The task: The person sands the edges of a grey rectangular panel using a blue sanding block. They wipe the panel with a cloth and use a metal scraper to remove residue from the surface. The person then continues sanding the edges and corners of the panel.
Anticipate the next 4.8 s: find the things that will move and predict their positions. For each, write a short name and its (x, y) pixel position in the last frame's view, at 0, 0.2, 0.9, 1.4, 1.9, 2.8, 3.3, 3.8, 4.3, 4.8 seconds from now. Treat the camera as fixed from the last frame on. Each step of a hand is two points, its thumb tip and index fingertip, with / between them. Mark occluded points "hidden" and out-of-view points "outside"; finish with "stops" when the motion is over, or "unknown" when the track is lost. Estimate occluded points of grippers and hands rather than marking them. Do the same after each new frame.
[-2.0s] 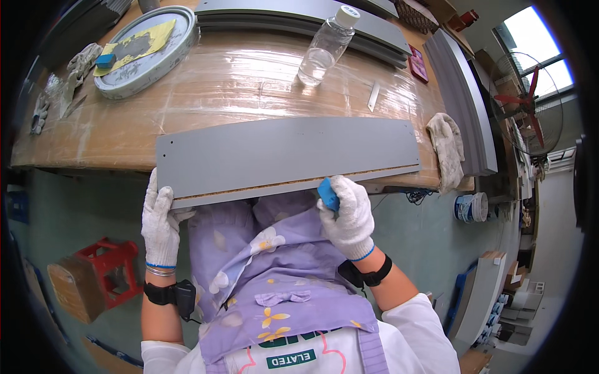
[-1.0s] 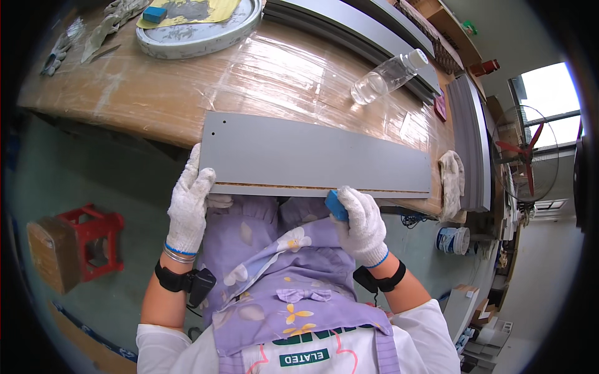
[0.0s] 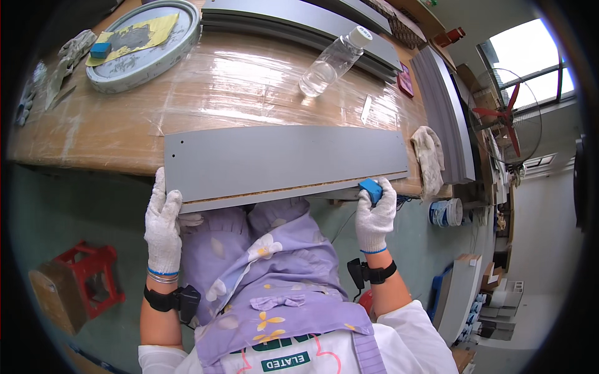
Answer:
grey rectangular panel: (292, 163) (294, 163) (310, 159) (325, 154) (333, 149) (320, 158) (288, 162) (269, 161) (251, 163) (246, 165)
blue sanding block: (371, 191) (316, 206) (392, 139) (387, 142) (389, 143) (394, 142) (314, 205) (284, 212) (241, 220) (202, 223)
left hand: (175, 191)/(167, 168) (173, 191)/(164, 168) (253, 203)/(269, 182) (335, 193)/(348, 182) (336, 193)/(351, 182) (175, 156)/(165, 143) (169, 172)/(157, 148) (175, 171)/(170, 147) (183, 169)/(177, 143) (184, 168)/(182, 144)
right hand: (359, 193)/(378, 180) (309, 213)/(324, 194) (399, 139)/(394, 134) (392, 141)/(391, 135) (394, 142)/(392, 135) (399, 143)/(397, 135) (320, 216)/(319, 192) (295, 222)/(280, 201) (259, 230)/(233, 208) (222, 234)/(191, 212)

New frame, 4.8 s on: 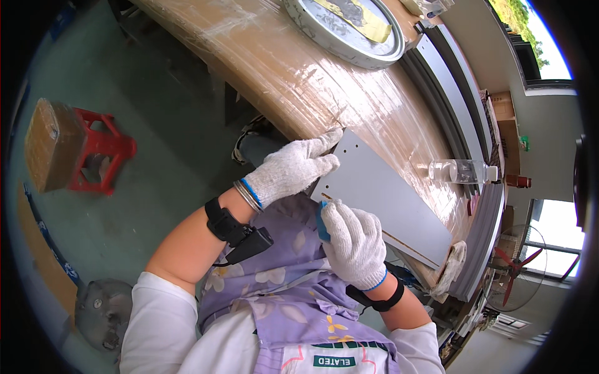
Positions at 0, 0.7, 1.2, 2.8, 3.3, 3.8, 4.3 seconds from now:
grey rectangular panel: (384, 201) (385, 201) (395, 208) (415, 232) (397, 220) (395, 209) (396, 214)
blue sanding block: (323, 221) (324, 225) (360, 240) (445, 289) (387, 215) (320, 203) (323, 206)
left hand: (332, 162)/(335, 137) (332, 162)/(335, 136) (327, 159)/(326, 132) (373, 187)/(360, 189) (275, 173)/(326, 191) (266, 178)/(334, 202) (268, 180)/(336, 203)
right hand: (330, 239)/(327, 207) (332, 241)/(326, 212) (360, 252)/(368, 231) (452, 297)/(450, 278) (390, 224)/(397, 190) (331, 211)/(315, 178) (330, 225)/(314, 190)

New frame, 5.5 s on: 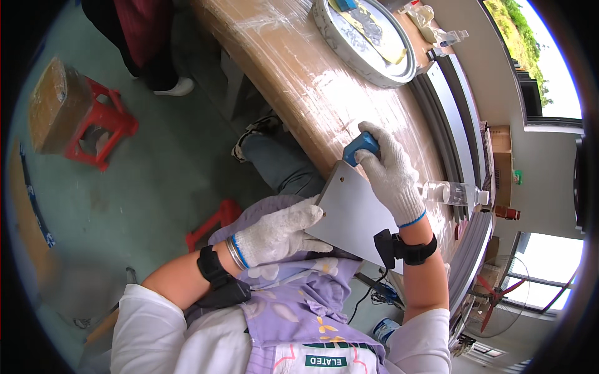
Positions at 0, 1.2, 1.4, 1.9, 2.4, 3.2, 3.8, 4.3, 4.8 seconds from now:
grey rectangular panel: (370, 220) (376, 223) (381, 226) (384, 233) (383, 235) (377, 237) (372, 231) (370, 233) (365, 230)
blue sanding block: (360, 149) (375, 172) (385, 182) (426, 221) (432, 226) (433, 234) (439, 241) (449, 249) (440, 239)
left hand: (313, 202)/(336, 201) (321, 218)/(329, 205) (321, 217)/(329, 203) (317, 211)/(323, 200) (311, 206)/(316, 193) (302, 201)/(309, 185) (296, 195)/(306, 182) (297, 192)/(301, 177) (298, 194)/(301, 179)
right hand: (361, 155)/(365, 129) (375, 180)/(382, 156) (381, 185)/(392, 166) (417, 220)/(432, 210) (425, 227)/(440, 217) (428, 238)/(440, 229) (436, 245)/(447, 237) (446, 250)/(454, 244) (440, 244)/(446, 235)

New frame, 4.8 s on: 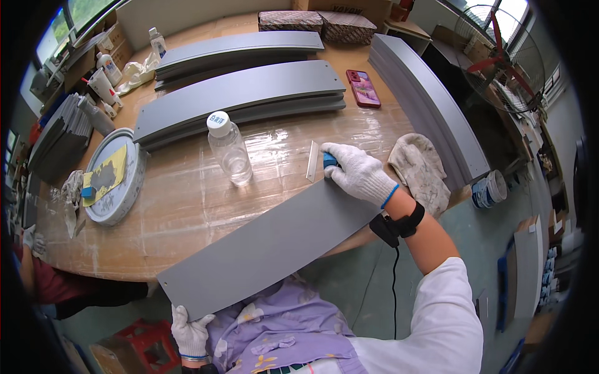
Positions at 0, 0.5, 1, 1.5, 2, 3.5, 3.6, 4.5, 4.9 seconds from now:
grey rectangular panel: (276, 243) (278, 241) (288, 236) (287, 235) (286, 233) (286, 235) (285, 236) (255, 256) (234, 265)
blue sanding block: (329, 161) (316, 169) (379, 140) (384, 159) (404, 196) (330, 257) (333, 254) (245, 305) (264, 297)
left hand: (177, 305)/(179, 291) (176, 305)/(178, 291) (176, 303)/(180, 294) (175, 304)/(179, 295) (171, 302)/(176, 293) (163, 301)/(175, 302) (163, 301)/(175, 302) (178, 296)/(192, 295) (173, 300)/(197, 298)
right hand: (334, 165)/(333, 145) (325, 173)/(318, 154) (377, 140)/(381, 126) (387, 161)/(388, 144) (406, 199)/(406, 181) (335, 260)/(342, 240) (332, 263)/(337, 242) (260, 307)/(239, 300) (280, 300)/(252, 293)

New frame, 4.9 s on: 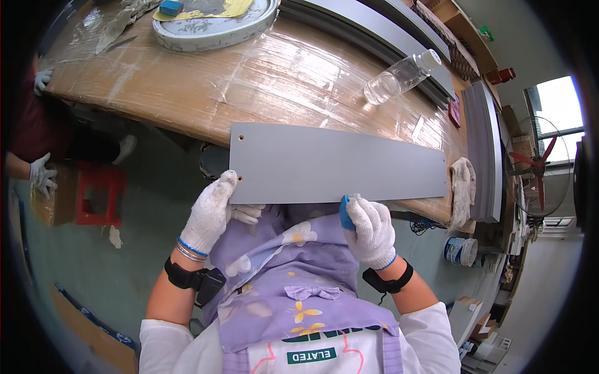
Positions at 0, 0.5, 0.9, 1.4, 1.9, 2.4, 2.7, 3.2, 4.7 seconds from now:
grey rectangular panel: (344, 166) (320, 164) (312, 166) (319, 166) (354, 168) (365, 170) (365, 169) (355, 167) (438, 154)
blue sanding block: (346, 213) (322, 215) (229, 225) (251, 214) (289, 214) (358, 212) (426, 205) (392, 154) (180, 42)
left hand: (229, 173)/(254, 184) (214, 169)/(250, 169) (191, 168)/(240, 161) (193, 171)/(239, 170) (229, 178)/(243, 171) (216, 174)/(228, 172) (215, 174)/(225, 174) (216, 169)/(223, 167) (318, 191)/(318, 171)
right hand: (349, 225)/(348, 203) (338, 223)/(327, 204) (246, 225)/(220, 198) (274, 228)/(250, 206) (302, 229)/(294, 207) (358, 222)/(367, 206) (415, 211)/(432, 198) (384, 161)/(393, 139) (344, 241)/(328, 232)

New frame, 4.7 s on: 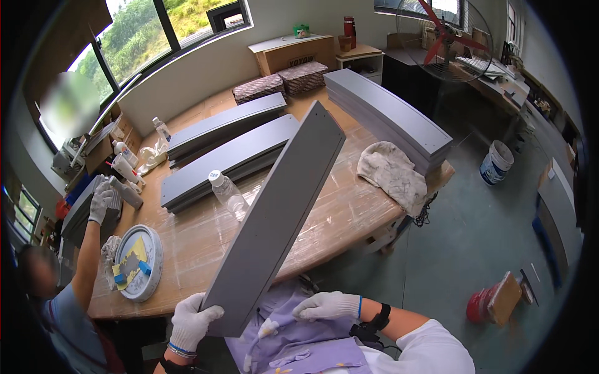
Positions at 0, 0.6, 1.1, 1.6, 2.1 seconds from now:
grey rectangular panel: (276, 220) (385, 121) (380, 99) (369, 99) (369, 99)
left hand: (221, 309)/(219, 298) (361, 216)/(353, 199) (237, 263)/(240, 255) (163, 229)/(160, 226) (167, 203)/(165, 208)
right hand: (302, 315)/(297, 315) (436, 172)/(429, 162) (440, 123)/(436, 122) (370, 125)/(366, 124) (300, 137)/(312, 137)

